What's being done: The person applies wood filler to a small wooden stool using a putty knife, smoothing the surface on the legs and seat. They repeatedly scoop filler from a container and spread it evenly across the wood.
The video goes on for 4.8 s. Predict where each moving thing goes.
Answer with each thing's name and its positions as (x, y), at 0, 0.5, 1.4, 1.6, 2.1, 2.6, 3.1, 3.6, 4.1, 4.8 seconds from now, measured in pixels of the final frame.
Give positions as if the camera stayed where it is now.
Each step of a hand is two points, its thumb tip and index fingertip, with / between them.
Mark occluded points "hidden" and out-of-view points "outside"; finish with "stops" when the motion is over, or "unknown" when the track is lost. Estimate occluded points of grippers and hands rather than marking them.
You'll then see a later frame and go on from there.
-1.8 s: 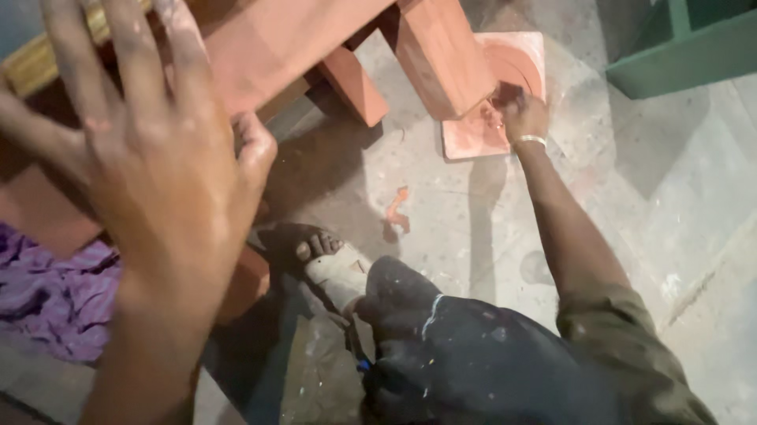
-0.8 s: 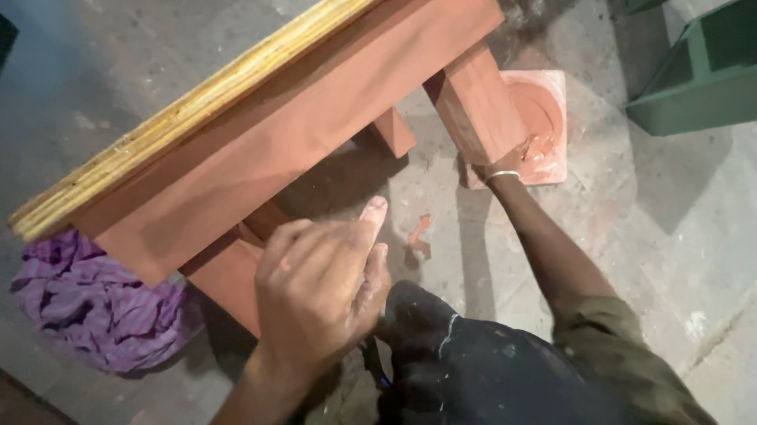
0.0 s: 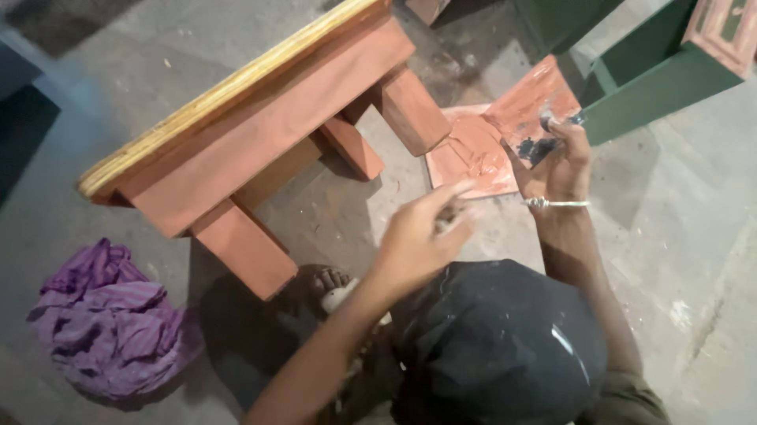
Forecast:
flat metal putty knife with filler: (535, 112) (489, 194) (385, 230) (376, 201) (283, 71) (281, 40) (278, 50) (240, 56) (300, 220) (326, 256)
left hand: (475, 222)/(473, 178) (431, 231)/(442, 206) (332, 210)/(363, 184) (329, 179)/(352, 166) (241, 81)/(257, 52) (232, 40)/(249, 11) (231, 51)/(245, 24) (190, 50)/(201, 30) (248, 203)/(276, 170) (282, 232)/(314, 207)
right hand: (557, 126)/(550, 120) (590, 139)/(553, 99) (472, 229)/(425, 202) (447, 220)/(405, 185) (390, 79)/(379, 51) (368, 70)/(375, 30) (372, 76)/(374, 45) (291, 144)/(277, 86) (399, 188)/(301, 187) (387, 241)/(329, 216)

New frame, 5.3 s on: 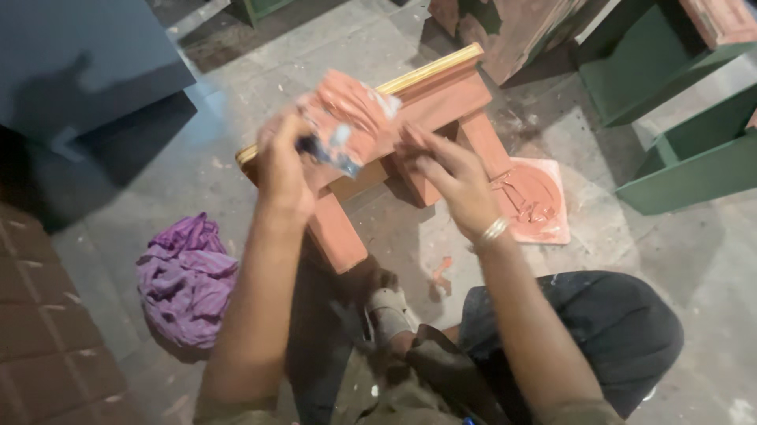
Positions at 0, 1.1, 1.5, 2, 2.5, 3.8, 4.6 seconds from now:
flat metal putty knife with filler: (348, 120) (316, 80) (332, 141) (403, 215) (407, 207) (258, 102) (238, 87)
left hand: (307, 122)/(312, 115) (278, 82)/(296, 64) (289, 137)/(305, 120) (369, 204)/(384, 190) (368, 193)/(391, 175) (216, 107)/(234, 87) (201, 90)/(221, 63)
right hand: (423, 168)/(411, 130) (380, 139)/(387, 105) (397, 148)/(378, 93) (494, 202)/(438, 180) (485, 243)/(455, 191) (366, 147)/(368, 114) (250, 208)/(258, 166)

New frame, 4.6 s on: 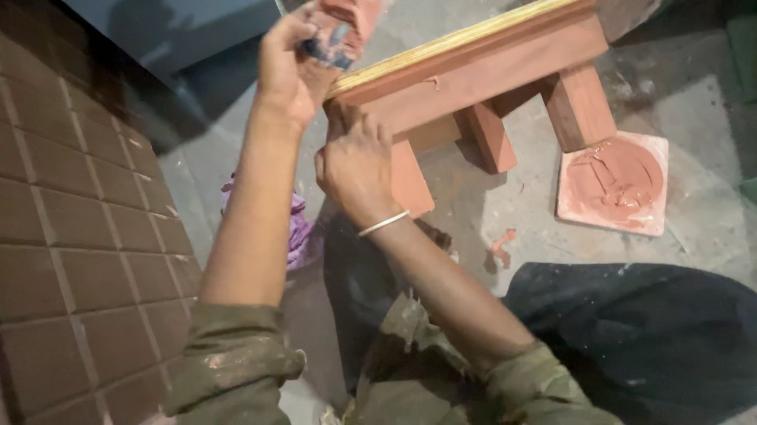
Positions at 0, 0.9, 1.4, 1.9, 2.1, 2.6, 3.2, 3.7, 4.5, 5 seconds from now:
flat metal putty knife with filler: (343, 29) (435, 226) (367, 227) (402, 232) (374, 240) (331, 224) (363, 233) (460, 257) (440, 244) (362, 236)
left hand: (309, 29)/(331, 2) (408, 243)/(408, 214) (337, 215)/(361, 186) (363, 219)/(377, 195) (338, 225)/(359, 196) (299, 221)/(318, 187) (327, 223)/(351, 191) (418, 230)/(439, 210) (402, 221)/(421, 199) (331, 221)/(348, 196)
right hand: (332, 156)/(345, 116) (496, 246)/(454, 179) (460, 220)/(407, 187) (455, 213)/(403, 180) (447, 236)/(391, 209) (374, 147)/(331, 126) (588, 92)/(547, 61) (602, 210)/(583, 176) (533, 193)/(512, 148) (433, 128)/(433, 83)

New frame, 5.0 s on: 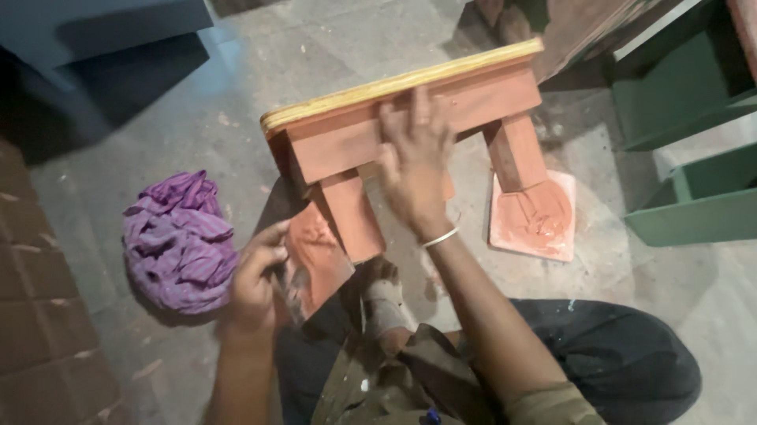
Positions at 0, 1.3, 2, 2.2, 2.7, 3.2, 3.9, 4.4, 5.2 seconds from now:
flat metal putty knife with filler: (312, 262) (400, 262) (420, 290) (423, 286) (414, 202) (435, 212) (421, 213) (416, 224) (397, 229)
left hand: (277, 248)/(295, 219) (363, 245)/(387, 220) (395, 279)/(417, 252) (402, 270)/(413, 254) (372, 195)/(385, 175) (393, 203)/(412, 177) (377, 206)/(398, 181) (376, 213)/(398, 186) (358, 208)/(381, 188)
right hand: (384, 149)/(383, 104) (418, 158)/(405, 116) (474, 263)/(424, 238) (479, 267)/(423, 248) (517, 245)/(491, 196) (512, 79)/(550, 32) (529, 78)/(526, 28) (516, 71)/(540, 19) (449, 149)/(429, 107)

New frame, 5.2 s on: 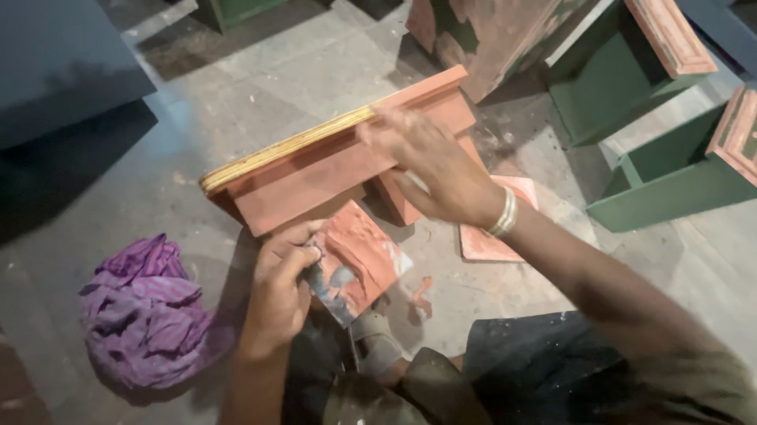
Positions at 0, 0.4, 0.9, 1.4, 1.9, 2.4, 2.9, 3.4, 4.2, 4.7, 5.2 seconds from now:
flat metal putty knife with filler: (355, 262) (355, 216) (354, 212) (353, 214) (345, 232) (339, 233) (295, 236) (301, 239) (312, 284) (296, 246) (257, 233)
left hand: (312, 247)/(333, 223) (314, 215)/(322, 192) (314, 216)/(325, 187) (311, 222)/(322, 188) (299, 234)/(312, 202) (296, 236)/(306, 210) (255, 250)/(269, 207) (259, 249)/(273, 211) (263, 278)/(282, 244) (251, 239)/(262, 214) (218, 253)/(226, 217)
right hand: (394, 177)/(366, 141) (434, 256)/(391, 235) (399, 140)/(422, 85) (391, 140)/(386, 86) (399, 125)/(383, 83) (392, 156)/(404, 91) (336, 181)/(346, 106) (347, 174)/(361, 107) (384, 237)/(309, 232) (379, 304)/(313, 261) (290, 189)/(312, 111)

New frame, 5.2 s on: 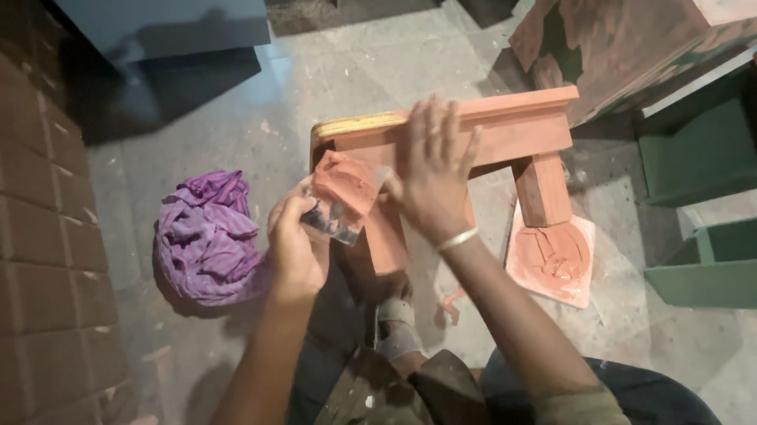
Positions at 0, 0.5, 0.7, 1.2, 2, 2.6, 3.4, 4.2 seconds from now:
flat metal putty knife with filler: (343, 196) (273, 197) (251, 180) (252, 199) (313, 270) (279, 219) (276, 252) (352, 259)
left hand: (307, 203)/(320, 175) (244, 206)/(255, 177) (225, 198)/(230, 172) (226, 213)/(232, 186) (275, 253)/(296, 230) (244, 228)/(255, 199) (241, 243)/(265, 214) (311, 246)/(336, 218)
right hand: (380, 165)/(425, 100) (363, 163)/(377, 103) (346, 165)/(353, 101) (384, 157)/(417, 99) (372, 237)/(308, 230) (382, 212)/(328, 177) (355, 212)/(305, 170) (555, 147)/(548, 101)

